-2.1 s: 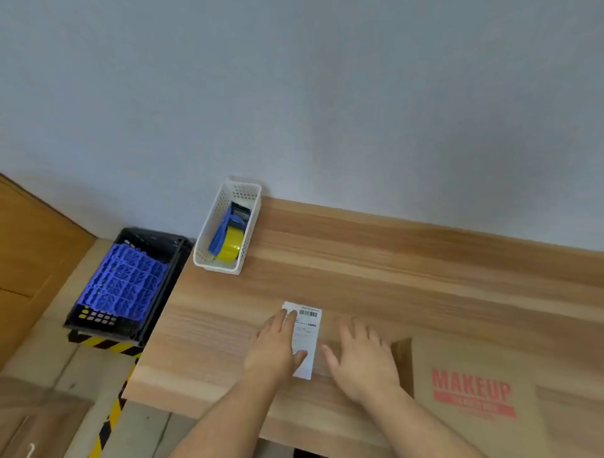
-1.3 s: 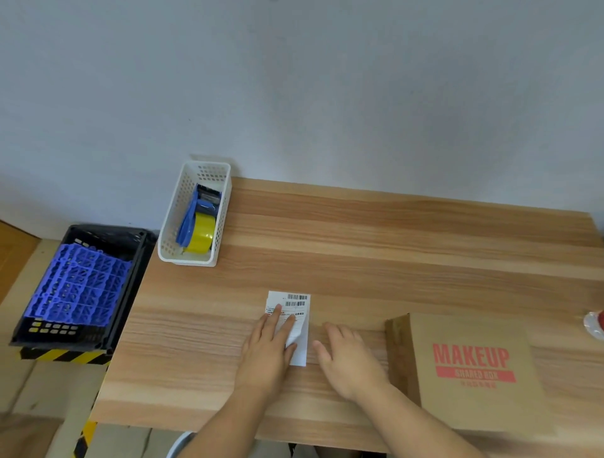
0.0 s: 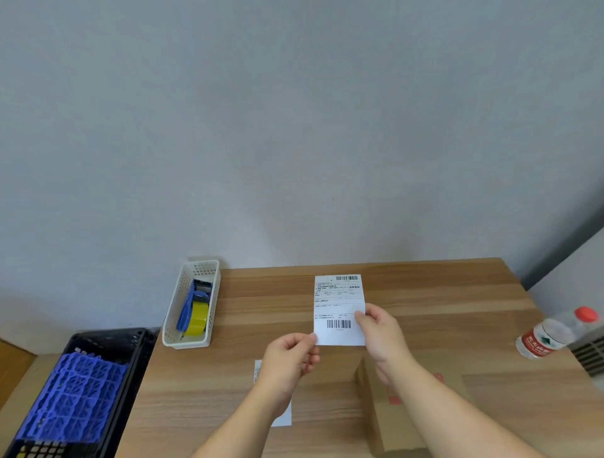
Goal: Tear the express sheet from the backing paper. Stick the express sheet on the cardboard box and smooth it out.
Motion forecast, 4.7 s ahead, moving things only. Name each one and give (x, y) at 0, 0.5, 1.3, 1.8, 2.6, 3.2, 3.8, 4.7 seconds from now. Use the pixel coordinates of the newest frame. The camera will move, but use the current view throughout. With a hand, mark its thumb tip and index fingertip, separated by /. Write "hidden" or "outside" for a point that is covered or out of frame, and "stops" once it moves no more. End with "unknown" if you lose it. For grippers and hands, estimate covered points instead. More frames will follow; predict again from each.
white printed express sheet: (339, 310) (367, 312) (358, 318) (365, 351) (356, 319) (369, 317) (391, 306) (409, 334)
translucent white backing paper: hidden hidden hidden hidden (332, 310) (318, 330) (290, 365) (310, 401)
left hand: (315, 339)/(317, 346) (347, 341)/(350, 340) (358, 327)/(365, 330) (351, 327)/(360, 333) (332, 326)/(341, 332) (280, 343)/(288, 346) (251, 383)/(255, 393) (307, 374)/(312, 370)
right hand: (359, 316)/(349, 311) (387, 312)/(375, 309) (376, 314)/(370, 314) (359, 327)/(357, 330) (375, 305)/(372, 315) (401, 291)/(396, 299) (416, 293)/(410, 301) (427, 321)/(422, 330)

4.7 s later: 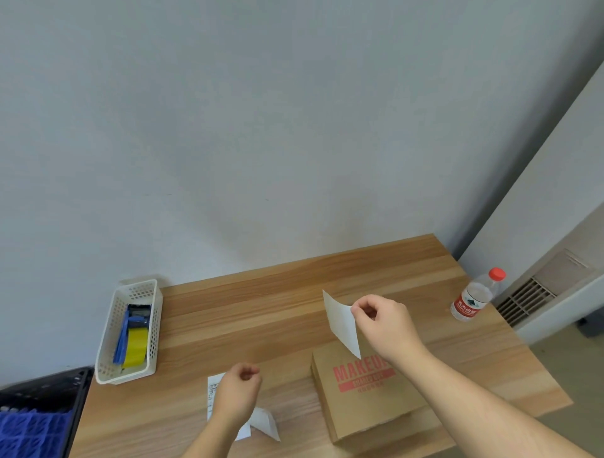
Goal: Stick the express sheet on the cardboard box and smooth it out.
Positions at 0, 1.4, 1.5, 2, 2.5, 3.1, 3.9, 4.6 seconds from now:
white printed express sheet: (342, 323) (364, 356) (369, 357) (388, 362) (372, 370) stops
left hand: (254, 382)/(260, 376) (344, 357)/(346, 354) (348, 361)/(350, 357) (336, 380)/(315, 356) (337, 386)/(321, 354) (337, 385)/(320, 353) (337, 385)/(320, 353) (363, 373)/(362, 344)
right hand: (356, 307)/(352, 317) (388, 348)/(385, 349) (390, 350)/(389, 350) (411, 358)/(409, 359) (393, 363)/(391, 364) (392, 365)/(391, 367) (393, 360)/(395, 361) (381, 372)/(371, 352)

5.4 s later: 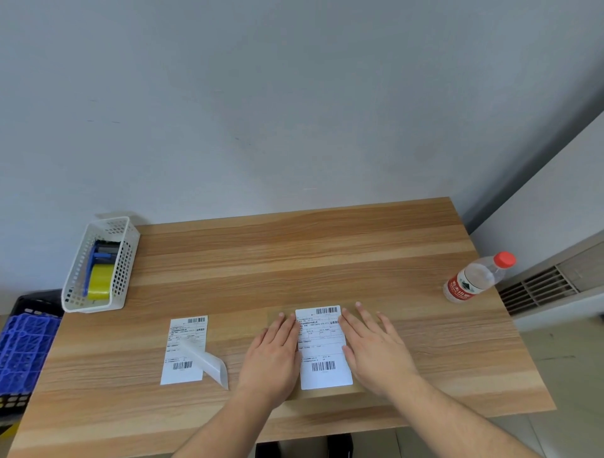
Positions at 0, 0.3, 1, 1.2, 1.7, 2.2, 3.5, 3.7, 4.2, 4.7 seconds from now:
left hand: (297, 357)/(294, 334) (311, 339)/(318, 311) (313, 361)/(316, 330) (307, 364)/(310, 336) (313, 375)/(317, 344) (296, 388)/(298, 359) (323, 439)/(324, 395) (316, 444)/(320, 394) outside/(298, 402) (295, 407)/(298, 369)
right hand: (348, 350)/(346, 327) (332, 342)/(328, 318) (335, 367)/(328, 343) (343, 367)/(335, 341) (339, 379)/(331, 352) (360, 387)/(349, 360) (344, 421)/(334, 388) (352, 427)/(340, 390) (378, 430)/(362, 391) (360, 403)/(352, 370)

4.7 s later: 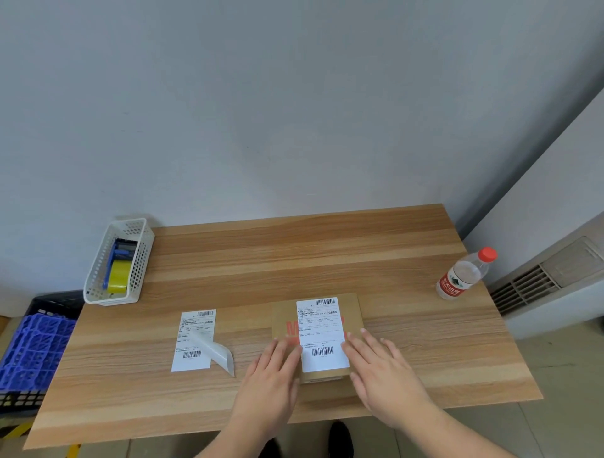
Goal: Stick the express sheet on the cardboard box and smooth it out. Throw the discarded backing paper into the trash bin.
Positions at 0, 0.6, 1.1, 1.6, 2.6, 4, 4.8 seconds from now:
translucent white backing paper: (214, 350) (214, 350) (214, 350) (214, 350) (183, 362) outside outside
left hand: (296, 384)/(300, 351) (300, 314)/(292, 285) (203, 382)/(196, 354) (140, 388)/(132, 371) (151, 405)/(145, 377) outside outside
right hand: (355, 380)/(348, 353) (337, 314)/(336, 282) (252, 368)/(253, 332) (194, 372)/(198, 353) (192, 361)/(177, 355) outside outside

